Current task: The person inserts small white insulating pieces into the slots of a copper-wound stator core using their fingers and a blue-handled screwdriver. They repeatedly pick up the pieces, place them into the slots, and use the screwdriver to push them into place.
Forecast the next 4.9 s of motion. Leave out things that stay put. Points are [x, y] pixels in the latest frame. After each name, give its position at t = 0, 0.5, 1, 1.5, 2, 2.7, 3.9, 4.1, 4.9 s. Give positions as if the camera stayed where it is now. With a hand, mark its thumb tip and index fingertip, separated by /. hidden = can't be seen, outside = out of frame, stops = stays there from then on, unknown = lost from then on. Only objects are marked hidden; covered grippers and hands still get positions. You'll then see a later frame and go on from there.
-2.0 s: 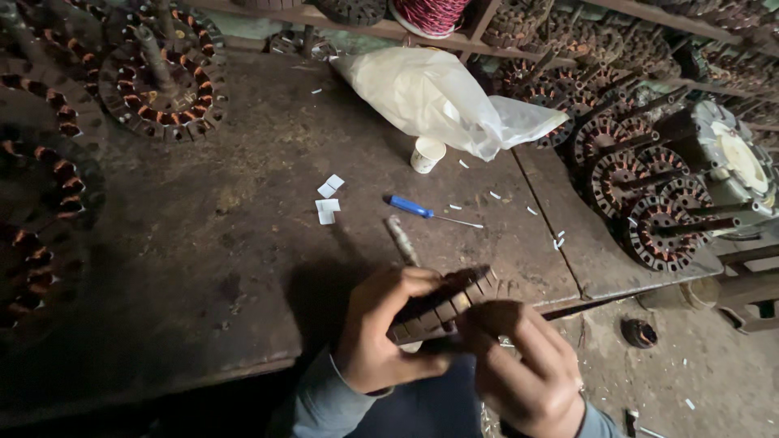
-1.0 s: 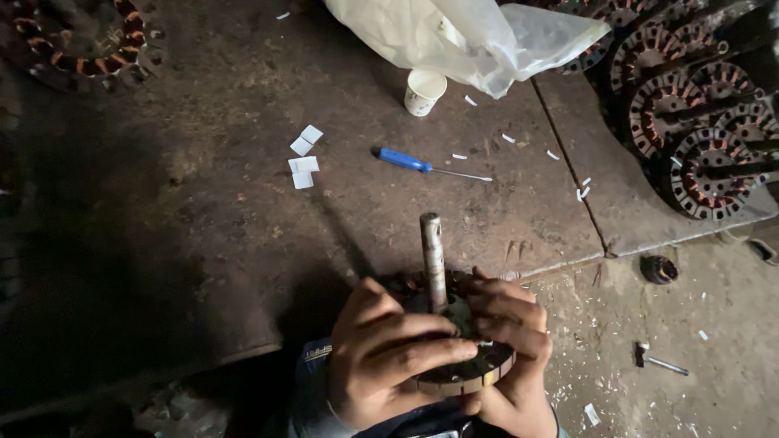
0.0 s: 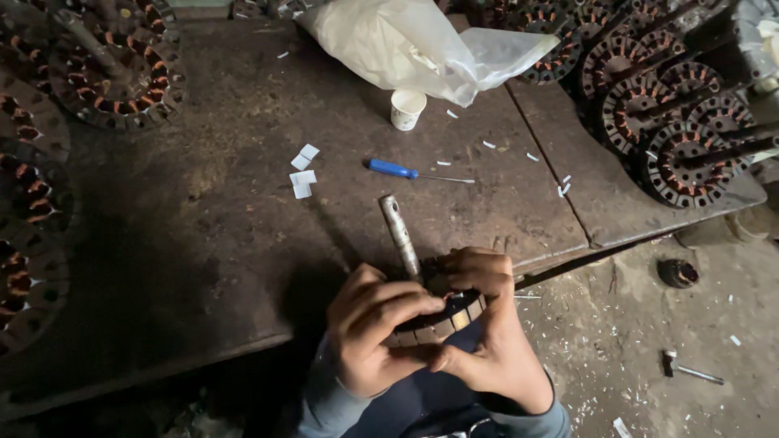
copper-wound stator core with shaft: [432, 310] [446, 296] [422, 274] [408, 271] [392, 273] [384, 262] [378, 274] [379, 281] [433, 310]
blue-handled screwdriver: [411, 174] [411, 174] [411, 174] [411, 174] [411, 174] [411, 174] [411, 174] [411, 174] [399, 161]
left hand: [455, 357]/[431, 296] [444, 316]/[447, 280] [426, 288]/[416, 251] [413, 288]/[394, 250] [398, 289]/[382, 247] [377, 272]/[363, 237] [361, 281]/[352, 249] [371, 290]/[360, 262] [426, 319]/[422, 282]
right hand: [424, 365]/[457, 277] [470, 307]/[469, 247] [444, 289]/[467, 239] [428, 425]/[431, 402] outside/[404, 423] outside outside outside [424, 183]/[429, 164]

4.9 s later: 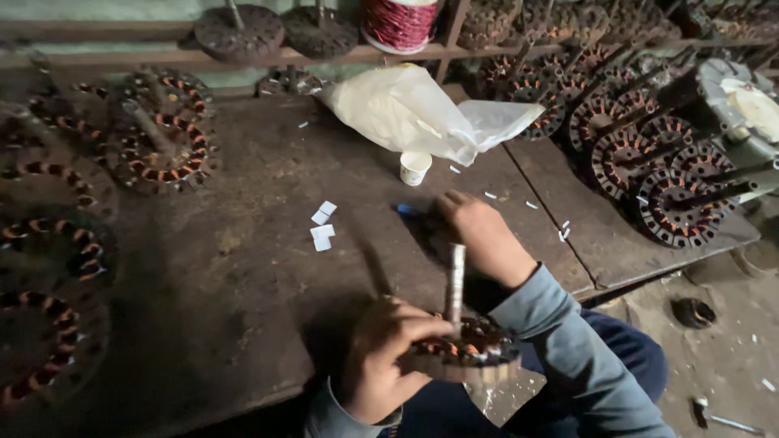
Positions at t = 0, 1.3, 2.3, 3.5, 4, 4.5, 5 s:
copper-wound stator core with shaft: [456, 350] [476, 301] [459, 306] [456, 307] [471, 313] stops
blue-handled screwdriver: [411, 212] [610, 333] hidden [462, 252] stops
white insulating piece: [327, 208] [327, 208] [327, 208] [531, 290] [493, 334] stops
left hand: [449, 360]/[445, 324] [487, 319]/[470, 280] [468, 324]/[447, 292] [470, 327]/[451, 290] [476, 338]/[465, 297] [475, 337]/[465, 294] [471, 335]/[466, 291]
right hand: [437, 231]/[440, 214] [578, 320]/[621, 310] [428, 228]/[405, 205] [531, 301]/[549, 301] [507, 349]/[514, 328] [509, 345]/[509, 331] [501, 336]/[501, 315]

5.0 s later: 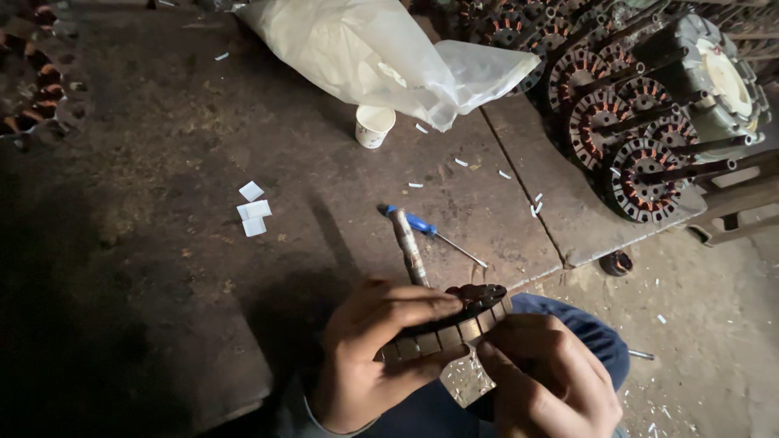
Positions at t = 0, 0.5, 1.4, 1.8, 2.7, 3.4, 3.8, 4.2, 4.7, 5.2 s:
copper-wound stator core with shaft: [447, 325] [443, 324] [449, 343] [453, 354] [462, 339] [425, 342] [420, 329] [432, 308] [448, 297] [459, 308]
left hand: [446, 356]/[443, 306] [454, 354]/[449, 308] [461, 387]/[447, 355] [476, 394]/[451, 350] [509, 386]/[487, 337] [439, 368]/[424, 326] [422, 347]/[393, 308] [423, 338]/[399, 337] [417, 333]/[423, 320] [430, 346]/[444, 337]
right hand: [483, 360]/[487, 341] [478, 378]/[477, 333] [468, 369]/[483, 330] [462, 408]/[487, 335] [510, 423]/[501, 312] [448, 362]/[454, 304] [443, 335]/[458, 280] [440, 325]/[457, 325] [465, 315]/[477, 310] [473, 322]/[484, 318]

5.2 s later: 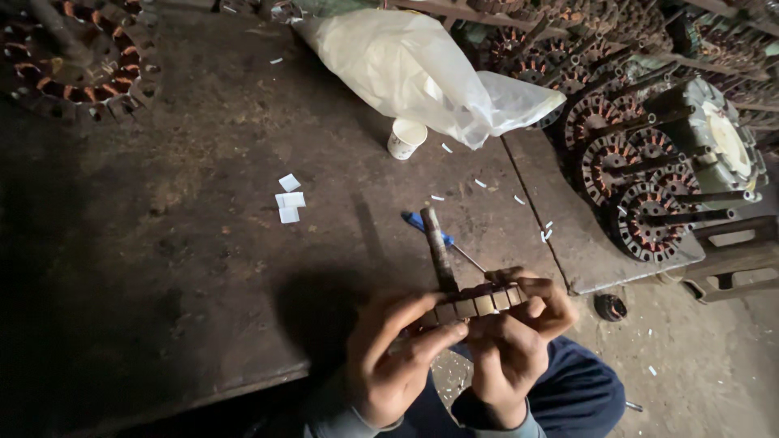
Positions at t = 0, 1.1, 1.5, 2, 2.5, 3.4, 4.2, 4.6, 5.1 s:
copper-wound stator core with shaft: [469, 304] [467, 318] [448, 293] [450, 294] [460, 294] [473, 281] [464, 284] stops
white insulating piece: [290, 183] [291, 174] [368, 222] [495, 301] [493, 304] [490, 310] hidden hidden hidden
left hand: [440, 335]/[456, 324] [443, 332]/[444, 304] [436, 321]/[438, 307] [429, 318]/[444, 304] [434, 319]/[452, 312] [475, 304]/[456, 255] [478, 302]/[476, 264] [466, 311]/[467, 269] [468, 319]/[463, 262]
right hand: [478, 322]/[490, 316] [313, 180]/[299, 171] [533, 225]/[543, 210] [498, 317]/[511, 317] [501, 327]/[493, 308] [503, 316]/[516, 308] [499, 336]/[503, 303] [502, 338]/[495, 315] [491, 314]/[492, 310]

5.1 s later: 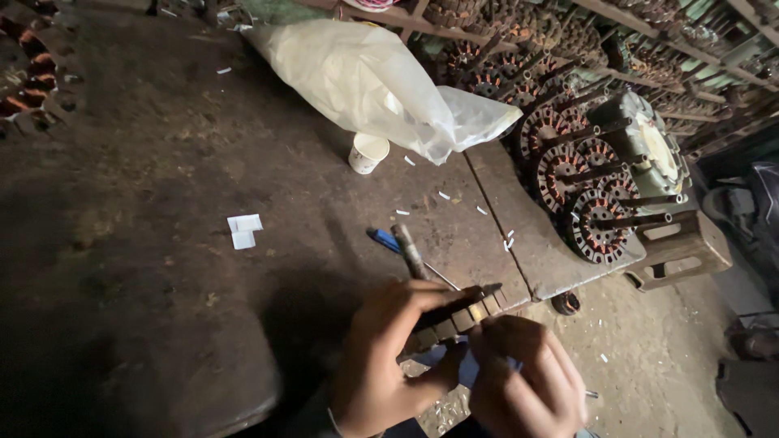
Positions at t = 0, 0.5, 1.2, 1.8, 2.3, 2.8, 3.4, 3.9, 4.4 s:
copper-wound stator core with shaft: [453, 320] [448, 337] [447, 372] [454, 360] [460, 319] [427, 312] [422, 295] [415, 326] [419, 358]
left hand: [459, 353]/[453, 295] [471, 371]/[440, 314] [467, 410]/[455, 371] [447, 395]/[466, 351] [463, 342]/[460, 299] [446, 337]/[433, 302] [423, 320]/[427, 311] [422, 342]/[425, 347] [438, 367]/[420, 386]
right hand: [480, 344]/[483, 341] [474, 383]/[485, 287] [466, 405]/[487, 378] [461, 377]/[478, 331] [478, 324]/[488, 283] [444, 307]/[468, 265] [426, 323]/[434, 309] [429, 354]/[432, 340] [292, 225]/[268, 202]

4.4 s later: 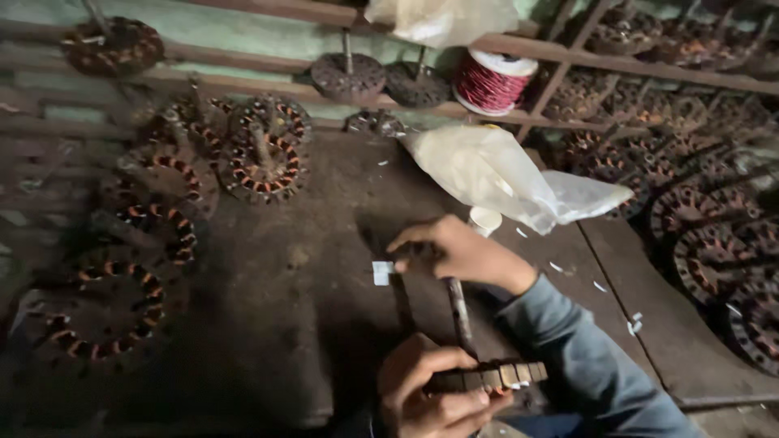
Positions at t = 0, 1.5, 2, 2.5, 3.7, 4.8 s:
copper-wound stator core with shaft: [487, 378] [485, 355] [487, 363] [490, 364] [469, 359] [482, 392]
white insulating piece: [386, 266] [517, 380] [513, 378] [511, 379] hidden hidden
left hand: [507, 396]/[482, 395] [488, 385]/[489, 368] [490, 391]/[493, 377] [490, 390]/[483, 384] [487, 396]/[464, 340] [507, 436]/[475, 381]
right hand: [406, 268]/[393, 251] [531, 388]/[545, 376] [522, 398]/[529, 378] [522, 405]/[528, 379] [501, 408]/[496, 376] [519, 384]/[507, 350]

